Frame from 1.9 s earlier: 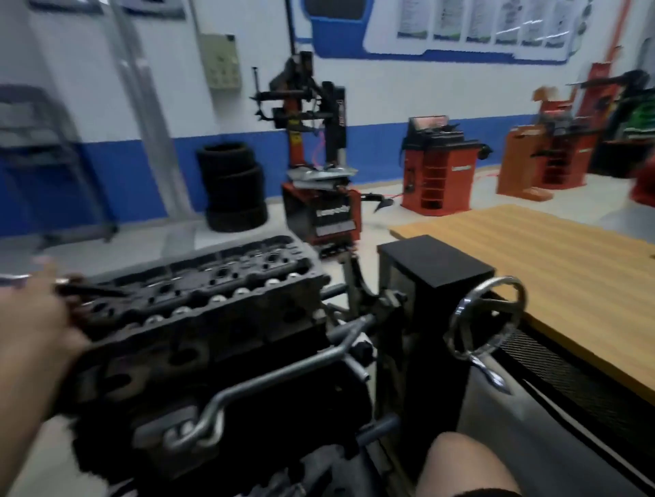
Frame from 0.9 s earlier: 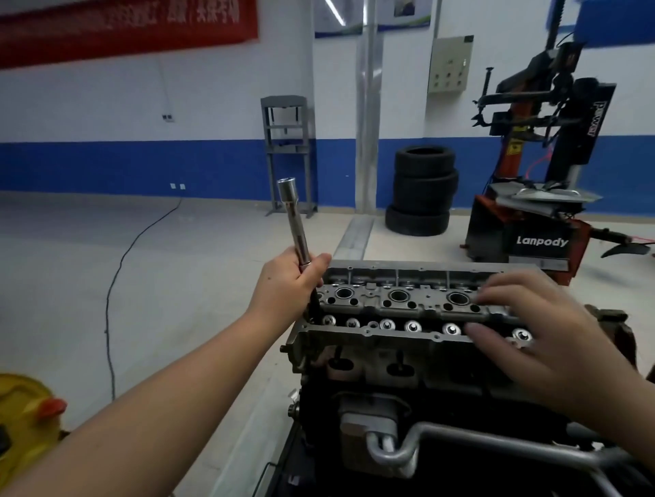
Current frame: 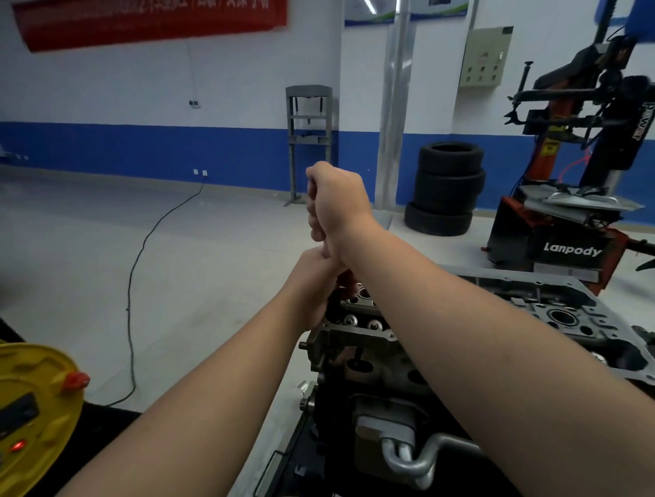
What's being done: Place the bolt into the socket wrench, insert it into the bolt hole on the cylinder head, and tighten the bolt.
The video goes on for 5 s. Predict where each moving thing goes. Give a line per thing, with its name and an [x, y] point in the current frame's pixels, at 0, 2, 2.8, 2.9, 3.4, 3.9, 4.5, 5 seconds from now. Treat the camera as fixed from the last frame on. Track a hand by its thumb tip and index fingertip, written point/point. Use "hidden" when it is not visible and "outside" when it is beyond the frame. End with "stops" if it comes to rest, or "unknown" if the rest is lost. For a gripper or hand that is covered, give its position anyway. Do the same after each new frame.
ratchet wrench with red handle: hidden hidden hidden hidden [446, 155] [410, 147] [409, 145] [410, 153]

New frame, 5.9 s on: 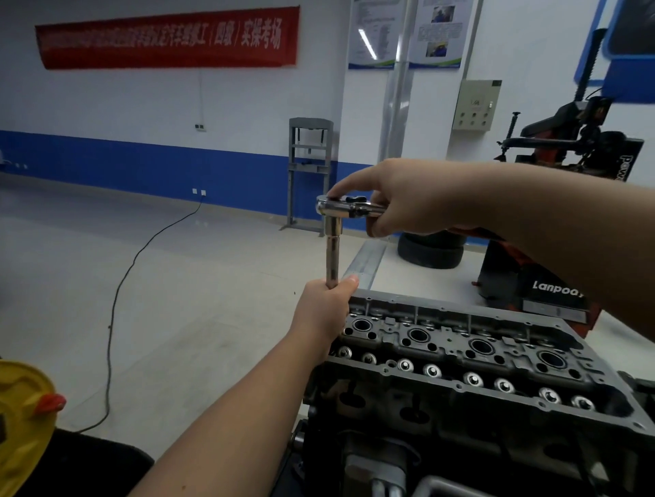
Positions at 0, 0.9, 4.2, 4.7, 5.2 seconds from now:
ratchet wrench with red handle: [409, 217] [429, 207] hidden hidden hidden
right hand: [368, 231]/[320, 194] [371, 195]/[385, 213] unknown

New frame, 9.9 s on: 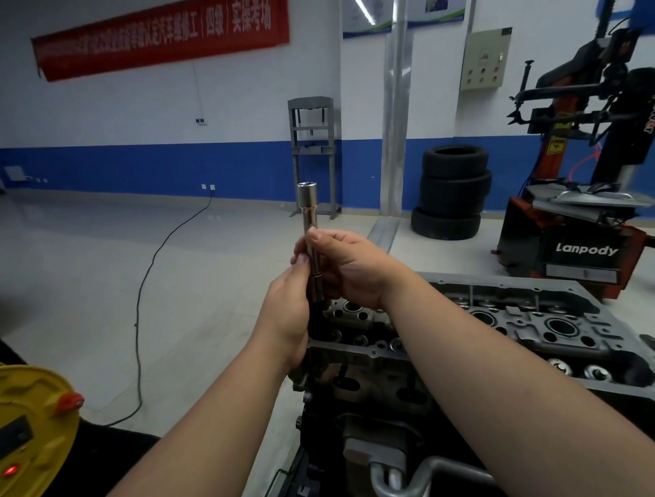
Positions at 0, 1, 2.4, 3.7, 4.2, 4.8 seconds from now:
left hand: [303, 252]/[332, 255] [321, 249]/[328, 258] [302, 247]/[332, 255] stops

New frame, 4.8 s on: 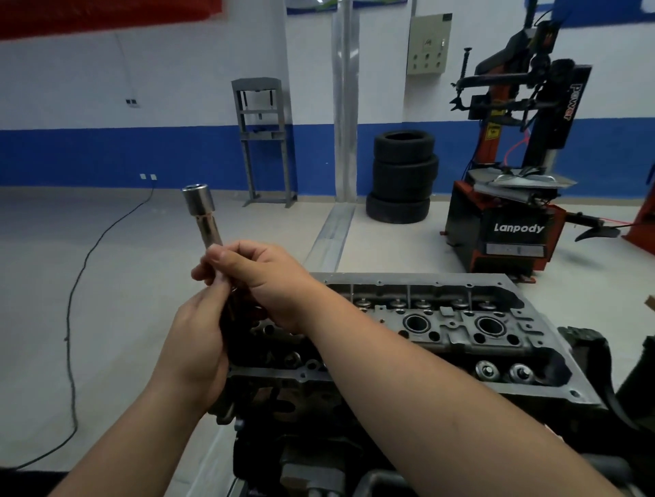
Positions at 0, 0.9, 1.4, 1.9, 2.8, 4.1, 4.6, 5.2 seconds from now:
chrome socket extension bar with black bit: [219, 268] [229, 258] [224, 258] [234, 262] [226, 262] stops
left hand: [218, 268]/[258, 264] [224, 266]/[254, 266] [232, 271]/[242, 284] [222, 270]/[249, 275] [215, 267]/[257, 260] [224, 270]/[255, 275] [217, 270]/[261, 273] [213, 268]/[258, 267]
right hand: [211, 250]/[203, 267] [210, 251]/[215, 258] [207, 253]/[210, 256] [213, 247]/[210, 253] [222, 240]/[196, 250] [218, 236]/[201, 260] [216, 241]/[200, 258] [217, 240]/[210, 255]

